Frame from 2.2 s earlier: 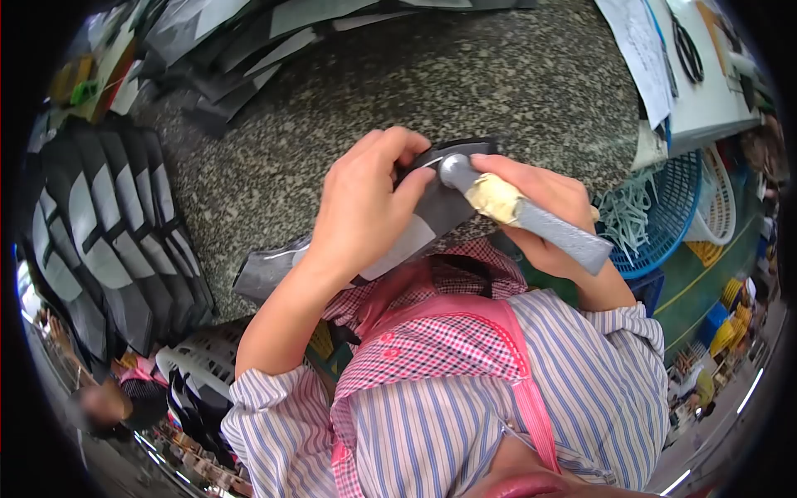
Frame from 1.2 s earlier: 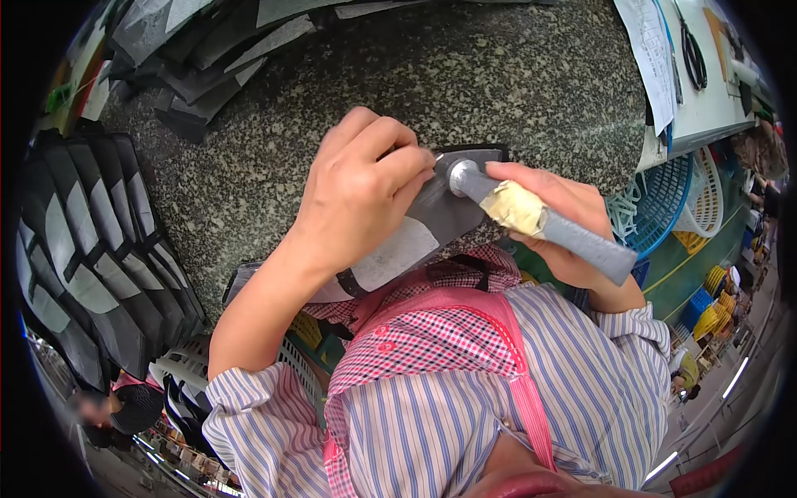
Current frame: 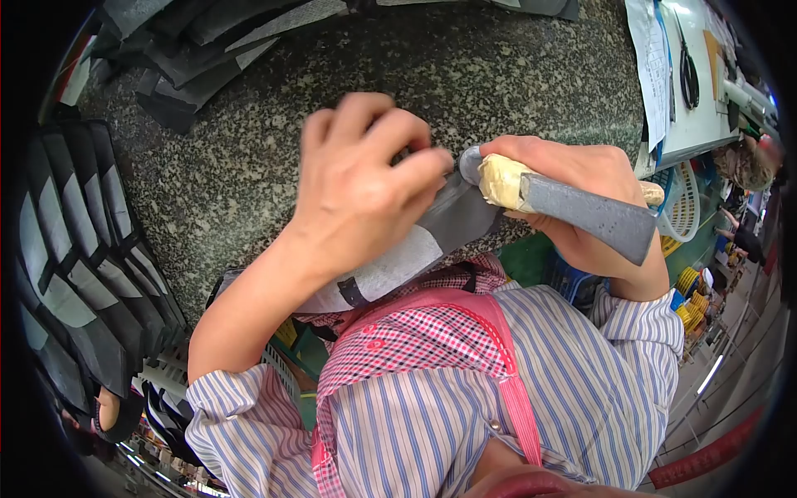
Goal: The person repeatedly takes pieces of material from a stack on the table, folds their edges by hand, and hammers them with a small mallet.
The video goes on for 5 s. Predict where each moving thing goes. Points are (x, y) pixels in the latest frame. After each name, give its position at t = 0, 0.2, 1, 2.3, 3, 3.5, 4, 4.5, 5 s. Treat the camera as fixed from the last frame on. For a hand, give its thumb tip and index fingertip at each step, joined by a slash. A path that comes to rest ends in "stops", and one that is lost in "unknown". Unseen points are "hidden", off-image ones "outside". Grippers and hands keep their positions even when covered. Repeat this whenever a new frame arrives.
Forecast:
small hammer with tape-wrapped steel head: (517, 186) (522, 181) (504, 211) (529, 154) (492, 205) (488, 204) (429, 253) (412, 247) (460, 227)
black and grey shoe upper piece: (355, 265) (352, 265) (351, 263) (373, 254) (395, 242) (395, 244) (390, 251) (393, 261) (448, 242)
left hand: (415, 178)/(433, 159) (415, 188)/(427, 169) (404, 207)/(425, 179) (399, 211)/(408, 191) (392, 213)/(389, 193) (371, 239)/(379, 219) (348, 250)/(351, 234) (326, 269)/(330, 256) (365, 256)/(372, 241)
right hand: (507, 221)/(488, 154) (514, 201)/(497, 155) (488, 220)/(477, 163) (502, 165)/(492, 126) (479, 215)/(453, 167) (469, 206)/(454, 151) (432, 239)/(389, 207) (422, 244)/(366, 216) (454, 234)/(416, 198)

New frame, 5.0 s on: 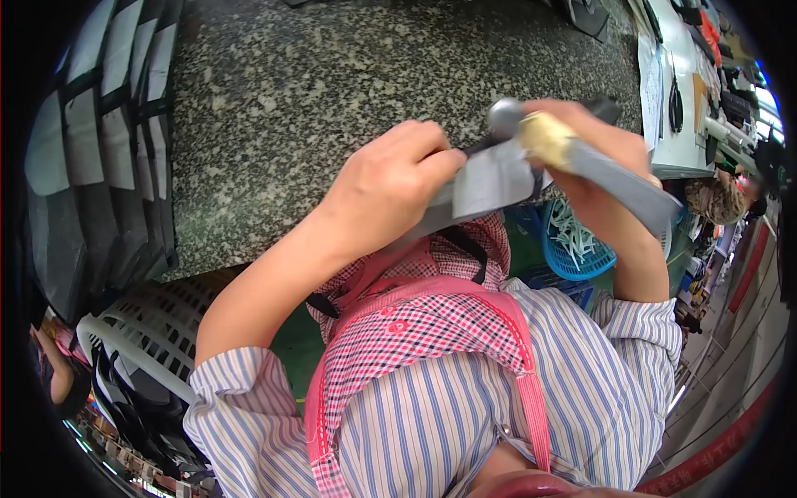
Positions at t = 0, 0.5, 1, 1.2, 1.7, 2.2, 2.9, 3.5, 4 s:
small hammer with tape-wrapped steel head: (552, 142) (550, 152) (535, 165) (502, 184) (496, 174) (498, 160) (517, 139) (472, 149) (471, 130)
black and grey shoe upper piece: (529, 164) (541, 144) (530, 147) (523, 145) (514, 141) (507, 140) (496, 146) (510, 158) (529, 182)
left hand: (439, 178)/(457, 158) (439, 166)/(455, 153) (418, 170)/(438, 159) (411, 167)/(431, 154) (395, 171)/(408, 149) (389, 174)/(394, 155) (387, 184)/(392, 168) (386, 197)/(382, 175) (384, 208)/(354, 193)
right hand: (538, 155)/(526, 110) (542, 158)/(537, 127) (534, 165)/(523, 121) (497, 182)/(506, 152) (499, 182)/(477, 147) (499, 170)/(474, 126) (479, 144)/(471, 87) (483, 153)/(444, 109) (467, 141)/(473, 123)

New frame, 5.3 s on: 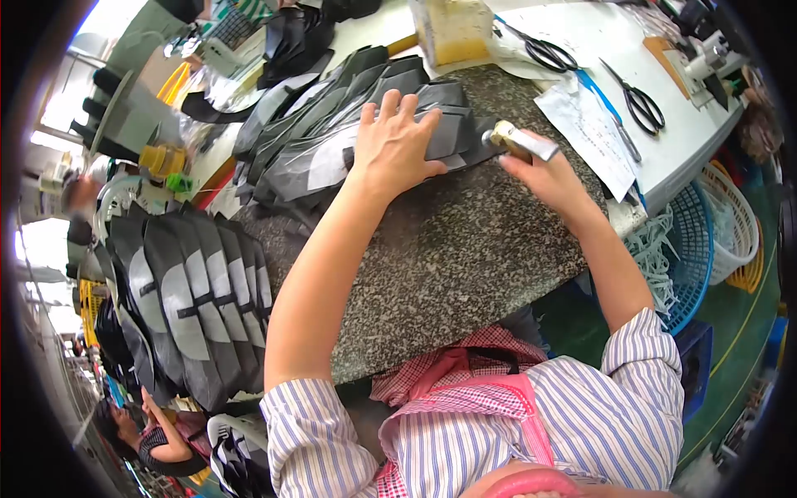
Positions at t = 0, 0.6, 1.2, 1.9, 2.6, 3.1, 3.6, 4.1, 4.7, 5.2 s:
small hammer with tape-wrapped steel head: (511, 137) (489, 122) (437, 128) (495, 271) (498, 283) (499, 277) (477, 280) (474, 280) (468, 287) (465, 284)
black and grey shoe upper piece: (339, 152) (333, 162) (313, 291) (425, 356) (402, 341) (405, 333) (399, 335) stops
left hand: (437, 161)/(435, 112) (415, 107)/(407, 115) (317, 337)/(298, 319) (369, 383)/(356, 367) (354, 313)/(352, 295) (436, 286)/(442, 276) (434, 290)/(433, 276) (431, 295)/(433, 279) (425, 304)/(427, 283) (425, 304)/(426, 289)
right hand: (499, 161)/(499, 145) (476, 141)/(478, 126) (437, 141)/(437, 124) (489, 288)/(480, 263) (487, 293)/(483, 268) (488, 293)/(481, 262) (483, 285)/(463, 260) (480, 288)/(453, 261) (465, 295)/(452, 264) (466, 288)/(447, 262)

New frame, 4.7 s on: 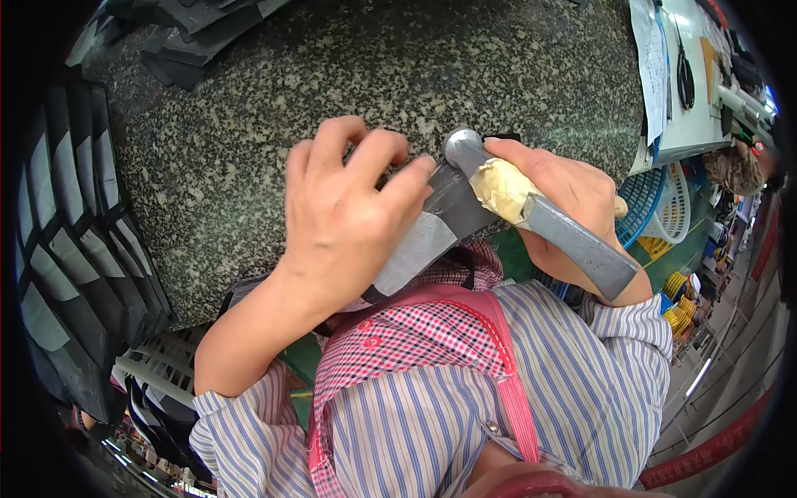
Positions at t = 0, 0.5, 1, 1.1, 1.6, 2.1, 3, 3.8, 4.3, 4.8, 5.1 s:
small hammer with tape-wrapped steel head: (509, 193) (509, 188) (516, 180) (530, 211) (595, 131) (528, 174) (496, 196) (490, 202) (476, 238) (449, 256) (430, 243)
black and grey shoe upper piece: (361, 263) (354, 259) (359, 257) (359, 257) (397, 223) (403, 232) (396, 238) (399, 244) (399, 247) (398, 250) (401, 255)
left hand: (400, 194)/(418, 160) (407, 197)/(415, 171) (406, 213)/(423, 188) (404, 221)/(427, 193) (431, 181)/(456, 157) (421, 192)/(426, 162) (398, 208)/(398, 189) (393, 235)/(402, 213) (375, 243)/(374, 227) (358, 255)/(362, 241) (350, 260)/(350, 246)
right hand: (494, 203)/(490, 143) (501, 193)/(490, 138) (508, 192)/(502, 138) (505, 207)/(500, 152) (554, 137)/(557, 79) (514, 182)/(504, 130) (487, 203)/(472, 158) (483, 214)/(483, 183) (460, 239)/(468, 225) (442, 255)/(429, 239) (431, 256)/(434, 240)

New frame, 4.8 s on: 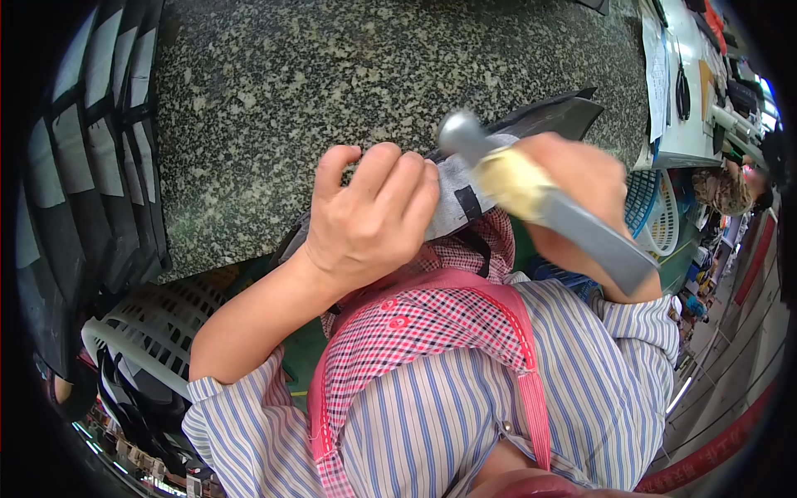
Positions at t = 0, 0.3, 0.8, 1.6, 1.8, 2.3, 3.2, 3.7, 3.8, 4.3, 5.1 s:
small hammer with tape-wrapped steel head: (517, 184) (498, 172) (546, 131) (520, 158) (590, 174) (473, 171) (445, 178) (440, 181) (455, 154) (433, 154) (645, 101)
black and grey shoe upper piece: (458, 184) (460, 190) (506, 158) (517, 150) (520, 147) (496, 150) (482, 148) (485, 152) (483, 157) (490, 162) hidden
left hand: (414, 189)/(424, 171) (402, 196)/(411, 175) (423, 172)/(439, 152) (410, 165)/(432, 140) (407, 173)/(426, 161) (367, 172)/(381, 155) (352, 187)/(349, 157) (361, 193)/(364, 176) (365, 193)/(365, 182) (364, 210)/(346, 187) unknown
right hand: (504, 188)/(504, 162) (493, 190)/(507, 165) (534, 149)/(542, 124) (516, 171)/(521, 147) (527, 159)/(535, 137) (474, 179)/(481, 154) (451, 186)/(454, 155) (446, 172)/(436, 162) (440, 176)/(452, 146) (432, 167)/(451, 143) (621, 103)/(627, 89)

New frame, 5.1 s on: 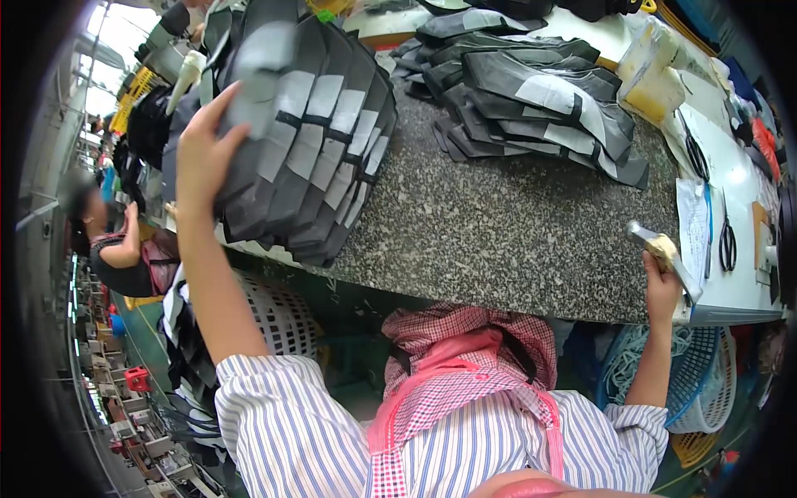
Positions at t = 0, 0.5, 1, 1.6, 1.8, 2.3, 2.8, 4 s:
small hammer with tape-wrapped steel head: (663, 250) (625, 226) (619, 232) (658, 207) (683, 183) (631, 130) (615, 263) (602, 255)
black and grey shoe upper piece: (255, 93) (239, 89) (239, 89) (239, 89) (239, 89) (239, 89) (239, 89) hidden
black and grey shoe upper piece: (548, 96) (548, 96) (548, 96) (544, 106) (537, 108) (524, 143) (495, 286) (498, 278)
left hand: (243, 123)/(239, 82) (542, 135)/(560, 103) (604, 167)/(607, 123) (623, 150)/(602, 120) (618, 139)/(600, 119) (547, 102)/(538, 77) (552, 259)/(540, 252) (538, 254)/(552, 246)
right hand: (644, 255)/(651, 244) (613, 230)/(625, 227) (612, 240)/(627, 238) (645, 212)/(651, 200) (665, 185)/(669, 171) (624, 136)/(633, 132) (604, 270)/(615, 262) (595, 258)/(603, 248)

